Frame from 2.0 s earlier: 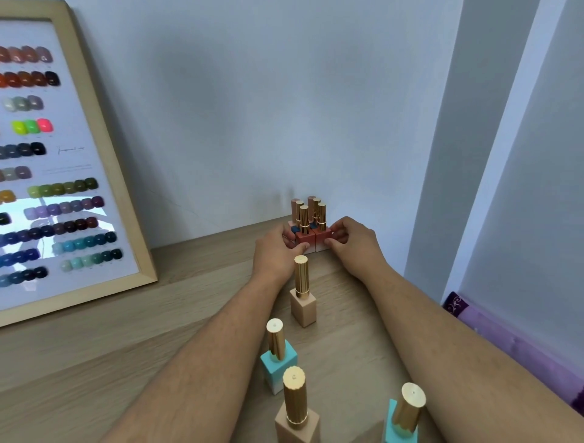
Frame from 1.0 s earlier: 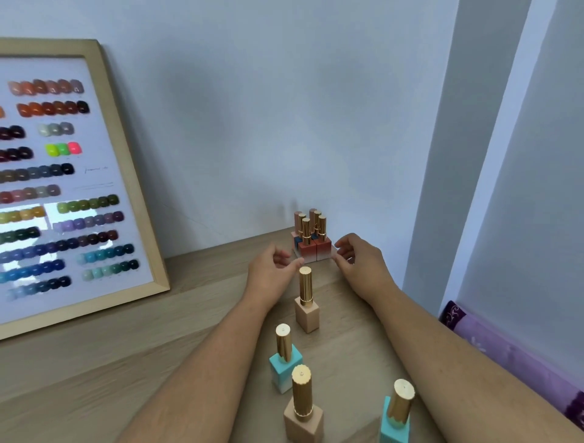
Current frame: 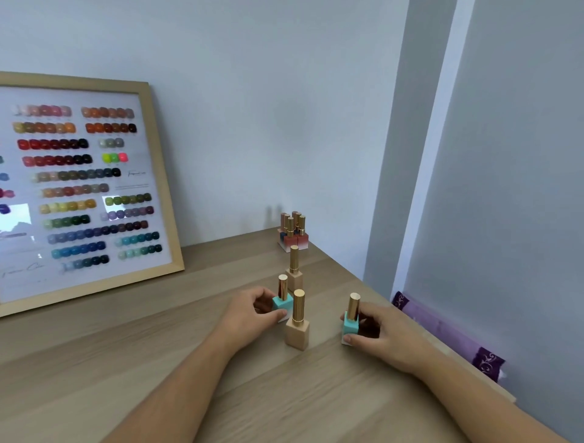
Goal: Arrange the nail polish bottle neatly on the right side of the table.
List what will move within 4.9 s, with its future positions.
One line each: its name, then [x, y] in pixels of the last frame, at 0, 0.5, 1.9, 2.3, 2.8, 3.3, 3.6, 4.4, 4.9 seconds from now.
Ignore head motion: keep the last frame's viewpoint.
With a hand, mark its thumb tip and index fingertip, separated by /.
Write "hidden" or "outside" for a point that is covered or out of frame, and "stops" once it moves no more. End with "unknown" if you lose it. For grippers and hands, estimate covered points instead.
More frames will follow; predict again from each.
turquoise nail polish bottle: [283, 300] [268, 271] [294, 240] [295, 240] [292, 238] stops
turquoise nail polish bottle: [351, 322] [333, 267] [305, 239] stops
beige nail polish bottle: [294, 271] [294, 271] [294, 271] [294, 271] [294, 271] [294, 271] [294, 271] [294, 268] [318, 248]
beige nail polish bottle: [297, 323] [297, 323] [297, 323] [297, 323] [297, 323] [297, 323] [297, 323] [295, 325] [283, 265]
left hand: [287, 311]/[282, 301] [269, 276]/[264, 270] [297, 248]/[288, 243] [297, 248]/[289, 244] [296, 246]/[287, 243] [294, 246]/[286, 243] [279, 271]/[275, 268] [295, 344]/[299, 326] [288, 278]/[285, 266]
right hand: [343, 338]/[344, 324] [321, 274]/[329, 266] [308, 245]/[311, 240] [309, 243]/[311, 237] [308, 241]/[310, 236] [307, 237]/[311, 234] [314, 253]/[315, 253] [286, 281]/[294, 268] [318, 254]/[319, 248]

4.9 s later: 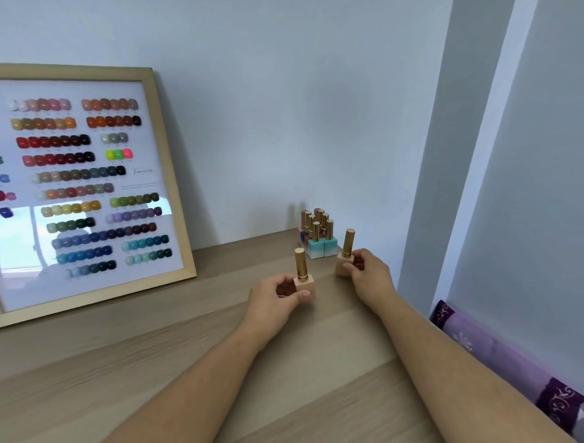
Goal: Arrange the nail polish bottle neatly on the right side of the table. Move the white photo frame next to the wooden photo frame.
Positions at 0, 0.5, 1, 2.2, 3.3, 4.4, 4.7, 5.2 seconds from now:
beige nail polish bottle: [346, 255] [338, 247] [337, 245] [333, 240] [329, 240] hidden hidden hidden
beige nail polish bottle: [303, 277] [319, 249] [322, 246] [320, 241] [314, 243] hidden hidden hidden
left hand: [309, 293]/[306, 278] [324, 261]/[318, 252] [326, 256]/[316, 251] [323, 252]/[315, 248] [257, 298]/[248, 296] outside outside outside
right hand: [346, 262]/[347, 255] [338, 254]/[337, 247] [339, 253]/[341, 245] [334, 248]/[337, 239] [297, 280]/[301, 273] outside outside outside

